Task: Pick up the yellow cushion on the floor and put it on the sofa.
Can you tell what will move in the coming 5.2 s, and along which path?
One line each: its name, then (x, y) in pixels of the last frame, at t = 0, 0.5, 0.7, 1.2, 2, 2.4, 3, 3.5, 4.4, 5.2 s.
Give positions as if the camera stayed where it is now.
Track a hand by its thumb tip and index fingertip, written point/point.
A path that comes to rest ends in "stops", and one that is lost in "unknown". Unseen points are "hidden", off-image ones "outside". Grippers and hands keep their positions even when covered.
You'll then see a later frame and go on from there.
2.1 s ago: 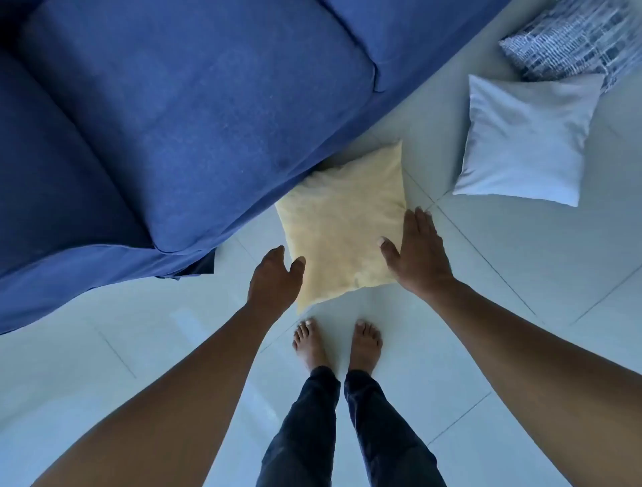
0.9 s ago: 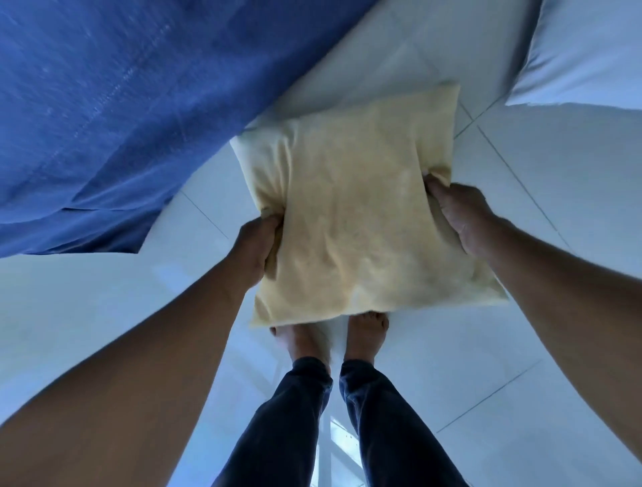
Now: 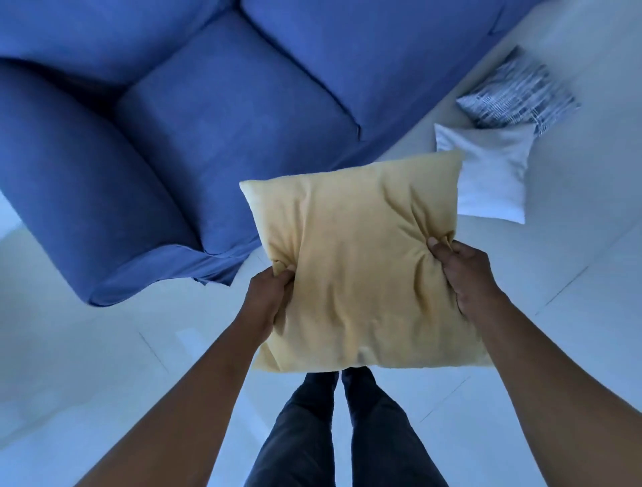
yellow cushion: (361, 266) (330, 190) (290, 140) (217, 72) (159, 30) (158, 18) (157, 41) (162, 47) (167, 53) (170, 67)
left hand: (292, 268)/(301, 271) (197, 216)/(217, 220) (116, 176)/(138, 175) outside outside outside outside outside outside outside
right hand: (428, 237)/(432, 258) (449, 131)/(444, 148) (399, 35)/(401, 65) outside outside outside outside outside outside outside

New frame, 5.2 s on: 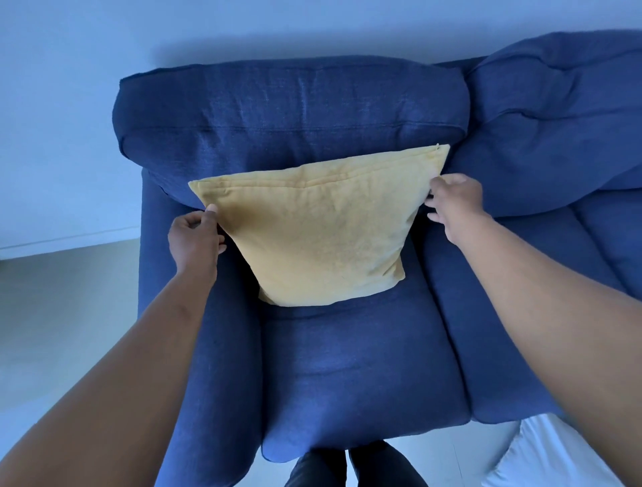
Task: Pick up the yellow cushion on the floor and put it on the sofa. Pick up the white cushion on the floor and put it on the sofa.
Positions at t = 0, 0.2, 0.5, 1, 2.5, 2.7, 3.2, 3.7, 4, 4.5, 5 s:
yellow cushion: (323, 229) (303, 223) stops
white cushion: (547, 457) (547, 457) (547, 457) (547, 457) (547, 457) (547, 457) (581, 480) outside outside outside outside
left hand: (210, 209)/(212, 221) (243, 234)/(247, 244) (357, 263)/(351, 252) (627, 422)/(606, 367) outside (606, 471)/(584, 444) (558, 443)/(548, 440) (622, 483)/(615, 475) outside outside outside
right hand: (431, 177)/(431, 186) (442, 204)/(439, 211) (492, 268)/(499, 261) outside outside outside outside outside outside outside outside

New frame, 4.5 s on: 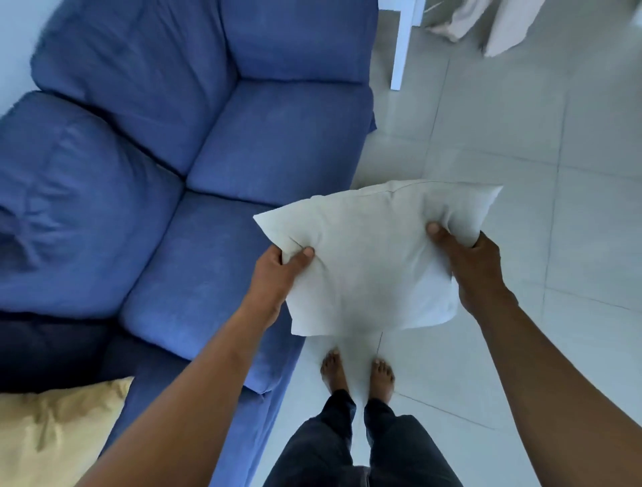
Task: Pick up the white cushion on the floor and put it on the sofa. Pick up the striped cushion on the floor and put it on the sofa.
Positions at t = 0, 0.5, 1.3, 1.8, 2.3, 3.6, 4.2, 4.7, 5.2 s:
white cushion: (373, 259) (292, 244) (169, 239) (141, 242) (134, 240) (131, 251) stops
left hand: (311, 250)/(308, 244) (217, 273)/(208, 267) (78, 280)/(68, 284) (50, 275)/(48, 281) (43, 267)/(42, 273) (15, 291)/(23, 291) (132, 211)/(133, 210) (268, 168)/(251, 155) (385, 147)/(371, 134)
right hand: (429, 227)/(437, 223) (321, 190)/(332, 182) (141, 181)/(143, 172) (107, 182)/(107, 175) (91, 174)/(95, 168) (74, 147)/(85, 149) (170, 166)/(183, 146) (315, 150)/(339, 126) (442, 148)/(467, 139)

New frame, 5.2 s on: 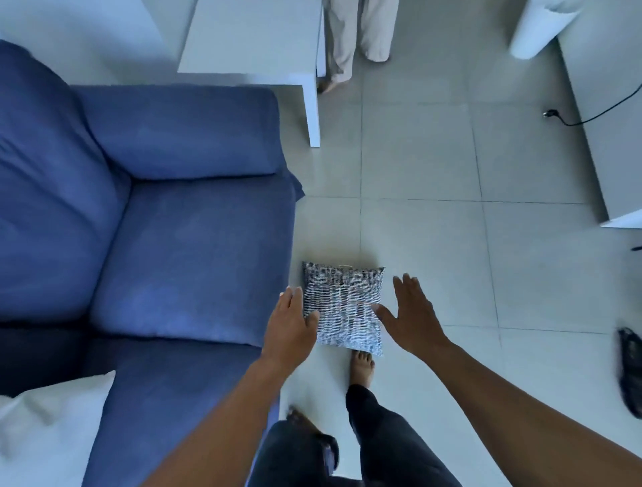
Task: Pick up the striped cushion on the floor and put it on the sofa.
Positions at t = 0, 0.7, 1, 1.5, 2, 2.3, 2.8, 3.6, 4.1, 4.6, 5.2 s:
black and white striped cushion: (342, 305) (342, 305) (342, 305) (347, 299) (355, 275) (344, 252) (292, 227) (143, 182) (71, 191) (54, 200) (49, 210)
left hand: (312, 310)/(294, 285) (315, 283)/(308, 278) (315, 283)/(304, 282) (327, 284)/(324, 289) (319, 264)/(318, 264) (293, 246)/(290, 239) (233, 251)/(227, 240) (73, 204)/(81, 213) outside outside/(1, 240) outside
right hand: (375, 302)/(399, 275) (366, 280)/(383, 270) (365, 282)/(381, 279) (367, 277)/(371, 286) (387, 251)/(388, 255) (386, 223)/(387, 224) (335, 188)/(339, 183) (153, 130)/(155, 121) (68, 136)/(61, 129) (34, 146)/(37, 142) (15, 142)/(15, 140)

